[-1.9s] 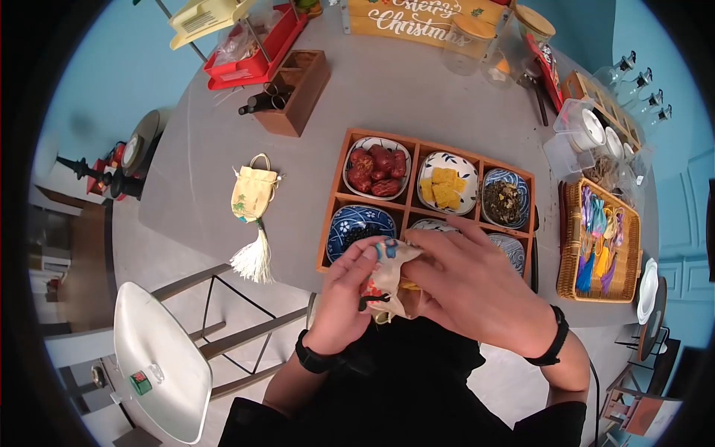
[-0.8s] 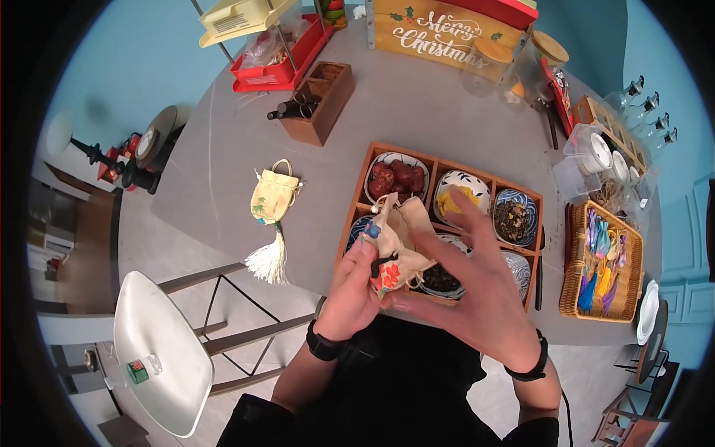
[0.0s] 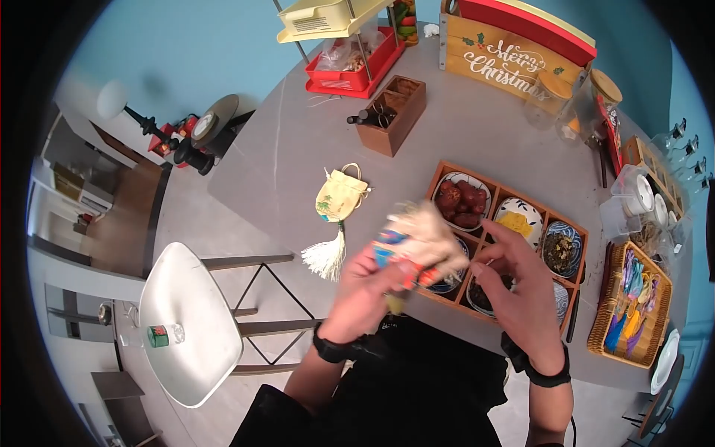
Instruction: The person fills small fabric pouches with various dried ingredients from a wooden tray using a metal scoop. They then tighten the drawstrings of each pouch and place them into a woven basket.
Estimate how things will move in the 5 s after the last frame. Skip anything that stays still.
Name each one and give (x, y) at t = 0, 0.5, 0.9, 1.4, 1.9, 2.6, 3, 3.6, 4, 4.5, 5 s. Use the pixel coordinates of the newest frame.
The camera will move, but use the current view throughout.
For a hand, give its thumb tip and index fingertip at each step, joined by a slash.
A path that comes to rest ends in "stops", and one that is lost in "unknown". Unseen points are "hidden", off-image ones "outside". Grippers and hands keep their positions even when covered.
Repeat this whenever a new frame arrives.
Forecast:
cream patterned drawstring pouch: (419, 246) (337, 197) (342, 188) (338, 197) stops
pink and purple drawstring pouch: (651, 295) (651, 295) (651, 295) (658, 296) (664, 325) (489, 319) (492, 320) (495, 318) (510, 298) (512, 286) (533, 256)
left hand: (405, 262)/(409, 241) (332, 210)/(322, 188) (327, 202)/(327, 193) (349, 217)/(361, 217) (498, 322)/(501, 307) (478, 328)/(477, 316) (479, 336)/(480, 327) (486, 331)/(481, 321) (490, 288)/(483, 288) (489, 279)/(483, 270) (517, 265)/(519, 249)
right hand: (482, 272)/(490, 229) (632, 309)/(628, 305) (653, 321)/(653, 318) (649, 306)/(649, 311) (618, 363)/(627, 351) (491, 336)/(500, 319) (486, 343)/(495, 343) (499, 337)/(509, 335) (524, 309)/(526, 314) (526, 287)/(530, 289) (536, 267)/(541, 253)

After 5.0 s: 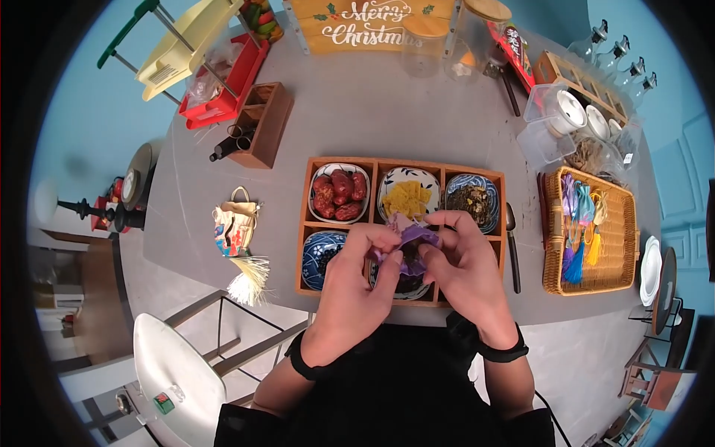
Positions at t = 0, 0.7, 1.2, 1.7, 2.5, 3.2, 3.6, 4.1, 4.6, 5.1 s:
pink and purple drawstring pouch: (411, 240) (407, 245) (407, 265) (398, 261) (411, 263) (442, 238) (438, 232) (462, 215) (483, 200) (483, 205)
left hand: (394, 255)/(389, 240) (383, 256)/(378, 239) (395, 257)/(390, 237) (379, 242)/(375, 238) (391, 249)/(393, 231) (457, 295)/(443, 203) (440, 264)/(432, 212) (447, 246)/(444, 206) (480, 227)/(441, 196) (470, 222)/(443, 193)
right hand: (424, 248)/(431, 227) (437, 251)/(439, 222) (427, 273)/(425, 236) (438, 297)/(423, 279) (454, 300)/(450, 292) (483, 255)/(481, 236) (489, 266)/(492, 226) (489, 231)/(492, 214) (492, 215)/(489, 207) (495, 216)/(490, 213)

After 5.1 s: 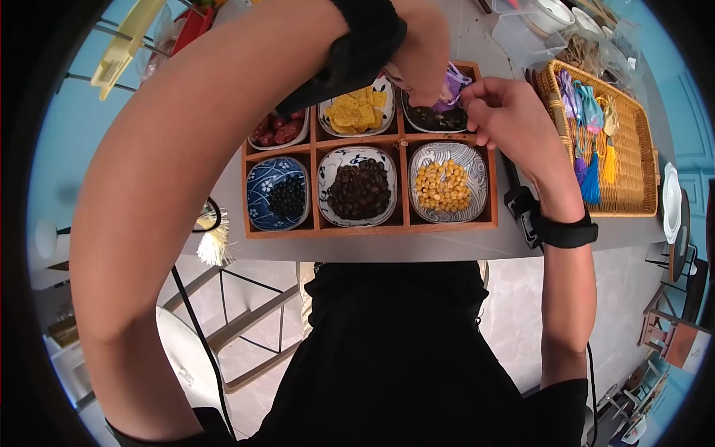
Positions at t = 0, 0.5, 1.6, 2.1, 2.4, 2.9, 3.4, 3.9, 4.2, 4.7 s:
pink and purple drawstring pouch: (445, 87) (446, 85) (427, 78) (425, 69) (420, 69) (430, 60) (459, 71) (451, 82) (450, 103) (456, 108)
metal scoop with black handle: (511, 173) (511, 173) (531, 126) (503, 115) (536, 99) (449, 21) outside outside outside outside
left hand: (421, 101)/(381, 75) (403, 77)/(380, 61) (374, 85)/(392, 59) (385, 86)/(395, 61) (372, 76)/(383, 52) (400, 74)/(402, 49) (414, 89)/(435, 48) (418, 94)/(465, 21) (407, 103)/(491, 46) (428, 100)/(467, 55)
right hand: (469, 104)/(465, 105) (475, 106)/(464, 103) (553, 178)/(553, 162) (541, 153)/(532, 138) (548, 148)/(543, 138) (445, 72)/(447, 75) outside/(475, 9) outside/(491, 23) (469, 1)/(498, 32) (448, 8)/(471, 33)

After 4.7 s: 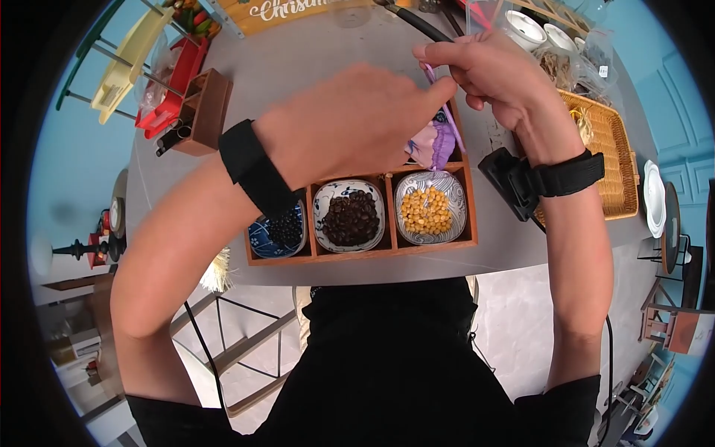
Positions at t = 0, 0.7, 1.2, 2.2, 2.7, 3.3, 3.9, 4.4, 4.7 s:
pink and purple drawstring pouch: (431, 143) (391, 111) (403, 115) (414, 105) (404, 112) (416, 111) (423, 106) (412, 112) (419, 114)
metal scoop with black handle: (416, 20) (516, 116) (462, 127) (456, 104) (461, 113) (465, 117) (466, 111) (462, 121) (463, 120)
left hand: (407, 138)/(439, 96) (358, 132)/(346, 92) (377, 146)/(369, 103) (394, 127)/(385, 110) (362, 113)/(388, 85) (379, 112)/(366, 95) (375, 99)/(408, 76) (365, 95)/(389, 79) (371, 102)/(394, 81)
right hand: (422, 51)/(443, 73) (547, 152)/(537, 151) (476, 138)/(470, 126) (468, 118)/(453, 102) (488, 124)/(472, 110) (497, 133)/(482, 116) (486, 129)/(470, 112) (495, 136)/(482, 118) (495, 134)/(478, 115)

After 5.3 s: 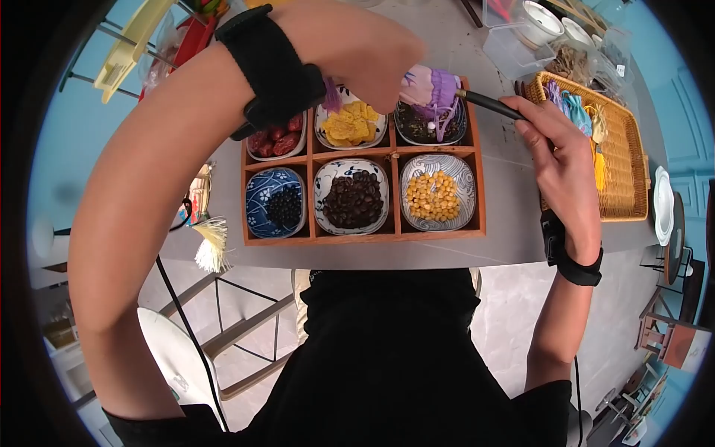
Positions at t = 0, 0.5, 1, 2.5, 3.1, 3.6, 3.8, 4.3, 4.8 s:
pink and purple drawstring pouch: (429, 88) (433, 87) (411, 61) (207, 39) (176, 196) (190, 180) (184, 180) (182, 189) (182, 189)
gold drawstring pouch with yellow tassel: (598, 123) (598, 123) (598, 123) (598, 123) (598, 123) (598, 123) (598, 123) (625, 131) (402, 212)
metal scoop with black handle: (480, 101) (482, 100) (537, 131) hidden (509, 168) stops
left hand: (371, 90)/(385, 66) (380, 64)/(413, 48) (368, 55)/(384, 17) (166, 50)/(189, 42) (165, 194)/(170, 187) (193, 206)/(189, 184) (190, 202)/(187, 180) (174, 209)/(174, 200) (348, 272)/(341, 197)
right hand: (525, 124)/(511, 102) (515, 118)/(501, 97) (569, 169)/(564, 152) (254, 36)/(262, 29) (564, 154)/(550, 144) (628, 160)/(622, 158) (625, 143)/(624, 143) (626, 132)/(627, 140) (401, 245)/(430, 209)

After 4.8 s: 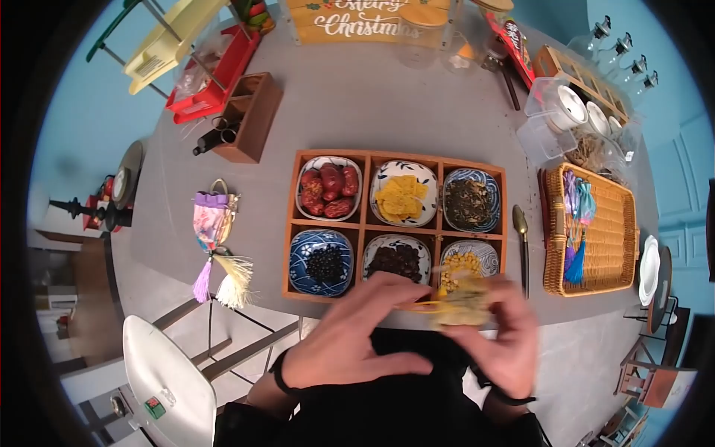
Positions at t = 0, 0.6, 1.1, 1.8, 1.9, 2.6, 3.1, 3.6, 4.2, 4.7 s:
gold drawstring pouch with yellow tassel: (463, 304) (393, 342) (386, 347) (392, 327) (386, 327) (421, 329) (456, 357) (477, 316) (481, 296) (483, 293)
left hand: (418, 347)/(419, 289) (384, 348)/(388, 325) (381, 353)/(382, 321) (372, 333)/(368, 325) (365, 322)/(359, 317) (410, 350)/(402, 344) (443, 346)/(432, 349) (479, 355)/(494, 326) (493, 333)/(505, 324) (496, 338)/(508, 326)
right hand: (455, 325)/(480, 302) (414, 348)/(413, 324) (417, 354)/(408, 339) (398, 355)/(407, 351) (405, 353)/(416, 349) (437, 360)/(444, 343) (463, 371)/(475, 358) (496, 318)/(503, 308) (491, 268)/(492, 277) (493, 261)/(488, 266)

